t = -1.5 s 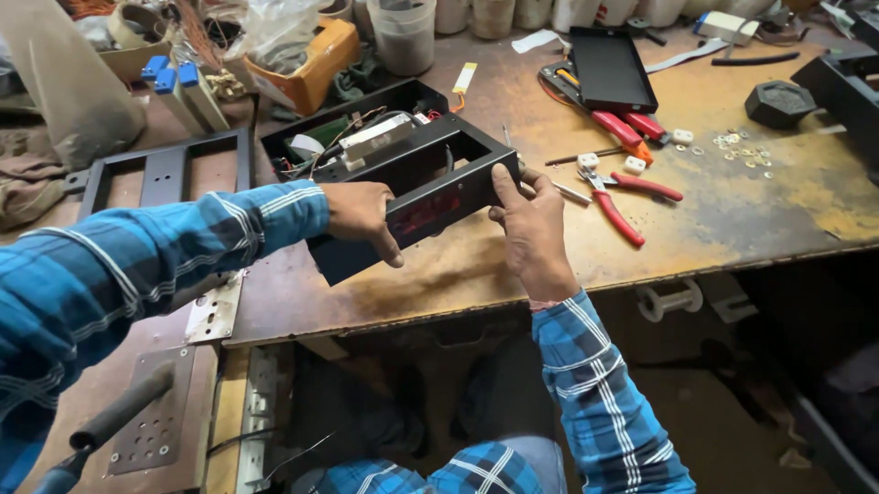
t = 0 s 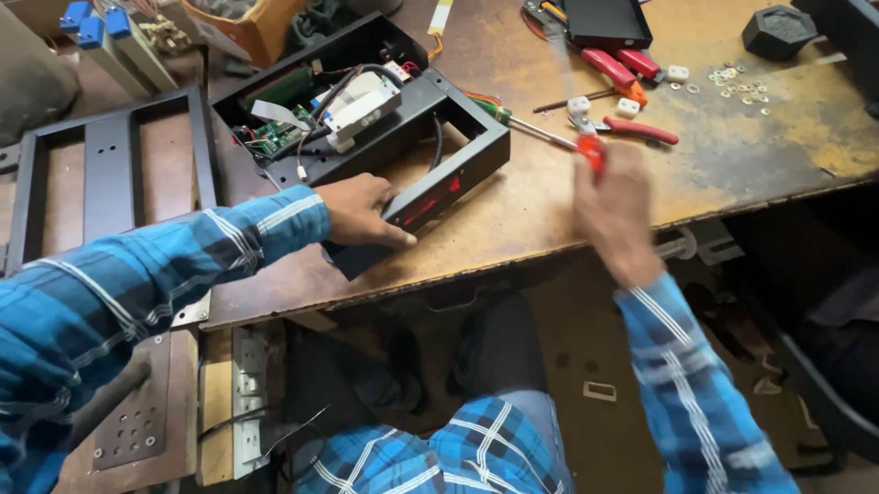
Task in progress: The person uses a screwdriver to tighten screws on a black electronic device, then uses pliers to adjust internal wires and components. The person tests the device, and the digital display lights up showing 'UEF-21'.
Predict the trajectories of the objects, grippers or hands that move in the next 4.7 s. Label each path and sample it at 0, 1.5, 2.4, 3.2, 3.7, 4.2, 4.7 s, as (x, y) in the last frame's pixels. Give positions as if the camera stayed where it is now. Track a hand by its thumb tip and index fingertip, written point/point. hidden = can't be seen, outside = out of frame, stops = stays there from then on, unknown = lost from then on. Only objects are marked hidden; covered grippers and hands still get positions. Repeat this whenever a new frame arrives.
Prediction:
black electronic device chassis: (368, 140) (373, 142) (369, 135) (374, 123) (375, 122) (372, 128) (367, 125)
red-handled screwdriver: (588, 144) hidden (449, 268) (481, 239) (516, 251) (514, 256) (599, 283)
left hand: (408, 246)/(388, 227) (425, 244)/(382, 234) (410, 237)/(392, 222) (403, 233)/(394, 216) (399, 229)/(386, 211) (396, 231)/(391, 215) (406, 243)/(400, 217)
right hand: (578, 163)/(595, 157) (491, 365)/(492, 315) (497, 361)/(519, 344) (501, 347)/(506, 343) (516, 336)/(508, 359) (489, 350)/(500, 359) (490, 335)/(496, 362)

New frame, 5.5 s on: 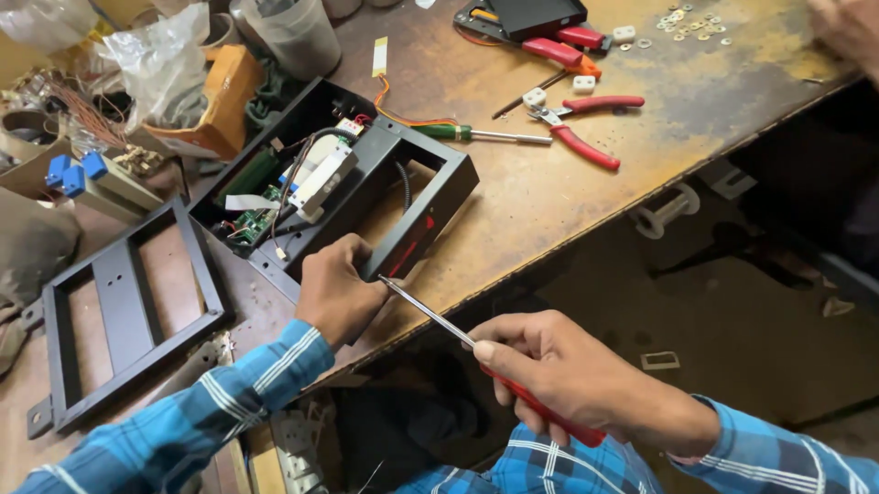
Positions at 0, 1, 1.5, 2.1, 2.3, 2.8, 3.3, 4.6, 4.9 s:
black electronic device chassis: (336, 195) (337, 201) (348, 206) (365, 215) (388, 213) (389, 212) (401, 232) (367, 218) (367, 218)
red-handled screwdriver: (488, 357) (508, 347) (591, 183) (502, 76) (490, 67) stops
thin wire with white connector: (280, 248) (280, 248) (280, 248) (280, 248) (280, 248) (280, 248) (280, 248) (341, 254) (354, 219)
left hand: (398, 279)/(372, 261) (395, 284)/(371, 268) (395, 248)/(361, 233) (214, 140)/(219, 148) (251, 172)/(240, 172) (297, 243)/(296, 251) (333, 325)/(312, 336) (286, 209)/(312, 226) (327, 160)/(346, 189)
right hand: (482, 349)/(466, 361) (480, 327)/(467, 352) (542, 153)/(546, 179) (503, 70)/(505, 64) (492, 200)/(497, 215) (469, 153)/(460, 182) (446, 147)/(441, 174) (348, 96)/(359, 115) (368, 216)/(362, 206)

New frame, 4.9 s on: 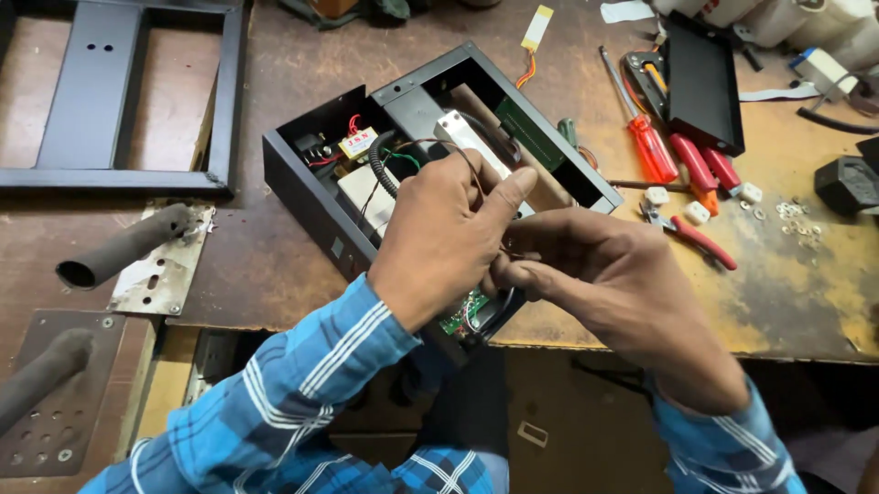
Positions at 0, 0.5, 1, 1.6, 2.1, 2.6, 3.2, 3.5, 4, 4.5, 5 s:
thin wire with white connector: (494, 247) (502, 281) (588, 255) (484, 215) (419, 215) (428, 242) (586, 280) (517, 292) (510, 268) (488, 281) (507, 284)
left hand: (527, 174)/(509, 208) (512, 177)/(498, 223) (420, 199)/(431, 170) (392, 184)/(385, 161) (388, 220)/(421, 139) (419, 272)/(404, 248) (572, 287)/(548, 279) (512, 287)/(510, 278) (505, 273)/(504, 259) (486, 278)/(483, 269) (496, 284)/(502, 275)
right hand: (524, 266)/(512, 239) (523, 281)/(508, 279) (606, 238)/(583, 243) (497, 229)/(493, 207) (421, 214)/(426, 225) (444, 208)/(436, 226) (559, 290)/(545, 286) (530, 305)/(522, 292) (518, 284)/(517, 270) (570, 288)/(555, 270) (520, 297)/(516, 275)

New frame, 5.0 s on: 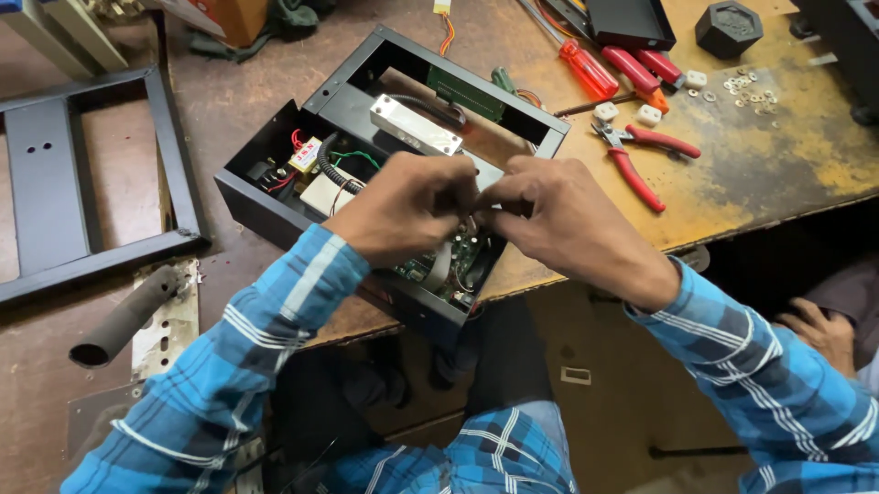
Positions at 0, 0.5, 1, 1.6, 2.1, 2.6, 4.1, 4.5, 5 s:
thin wire with white connector: (474, 215) (470, 208) (474, 205) (477, 205) (470, 227) hidden (467, 192) hidden hidden
left hand: (464, 220)/(466, 208) (456, 199)/(446, 183) (458, 195)/(459, 176) (465, 196)/(461, 203) (459, 219)/(449, 213) (456, 213)/(454, 206) (448, 195)/(441, 187) (407, 171)/(389, 171) (406, 178)/(384, 175)
right hand: (488, 223)/(479, 205) (492, 200)/(478, 215) (489, 196)/(484, 217) (503, 189)/(489, 205) (559, 200)/(536, 208) (524, 206)/(514, 195) (487, 219)/(472, 207) (476, 210)/(484, 207) (479, 217)/(500, 212)

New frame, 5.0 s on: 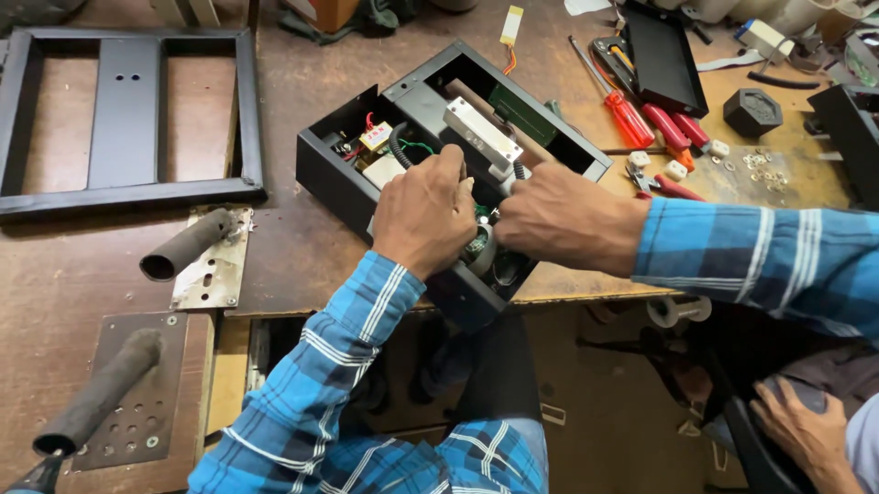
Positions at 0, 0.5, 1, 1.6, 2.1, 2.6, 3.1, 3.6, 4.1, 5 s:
red-handled cutting pliers: (662, 188) (662, 188) (662, 188) (662, 188) (662, 188) (662, 188) (662, 188) (662, 188) (654, 211) (571, 226)
thin wire with white connector: hidden hidden hidden (498, 218) (507, 227) (508, 217) (505, 214) (501, 209) (489, 192) (493, 195)
left hand: (471, 183)/(452, 176) (470, 194)/(455, 185) (483, 198)/(468, 191) (486, 217)/(480, 215) (503, 227)/(498, 218) (504, 219)/(493, 217) (497, 212)/(491, 214) (492, 203)/(485, 215) (483, 188)/(476, 188) (482, 186)/(473, 189)
right hand: (524, 232)/(546, 231) (533, 228)/(546, 224) (535, 205)/(538, 197) (508, 220)/(495, 198) (548, 250)/(551, 237) (568, 263)/(559, 248) (559, 299)/(543, 287) (628, 261)/(607, 226) (647, 243)/(673, 194) (575, 267)/(567, 184)

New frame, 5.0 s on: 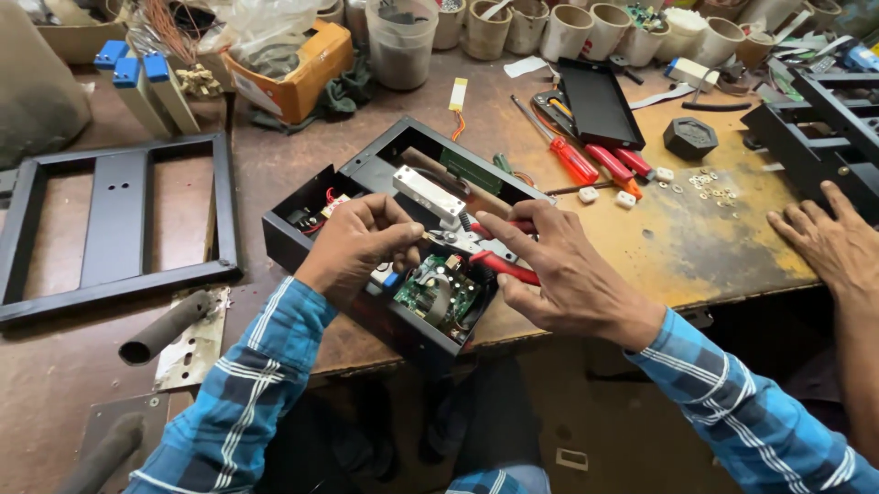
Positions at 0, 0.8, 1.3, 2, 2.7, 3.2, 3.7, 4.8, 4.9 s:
red-handled cutting pliers: (494, 251) (488, 265) (483, 266) (481, 264) (480, 256) (484, 246) (634, 210) (593, 224) (593, 224)
thin wire with white connector: (427, 235) (433, 244) (434, 245) (432, 246) (430, 238) (433, 233) (438, 237) (456, 262) (457, 261)
left hand: (415, 228)/(409, 232) (426, 240)/(420, 238) (427, 241)/(421, 241) (424, 237)/(418, 238) (425, 235)/(419, 237) (425, 230)/(419, 231) (430, 229)/(426, 230) (447, 254)/(445, 249) (448, 253)/(447, 247)
right hand: (507, 287)/(484, 215) (483, 291)/(484, 222) (479, 288)/(489, 235) (474, 283)/(489, 238) (470, 280)/(501, 246) (472, 272)/(499, 236) (622, 210)/(640, 212) (456, 266)/(448, 237) (458, 264)/(446, 223)

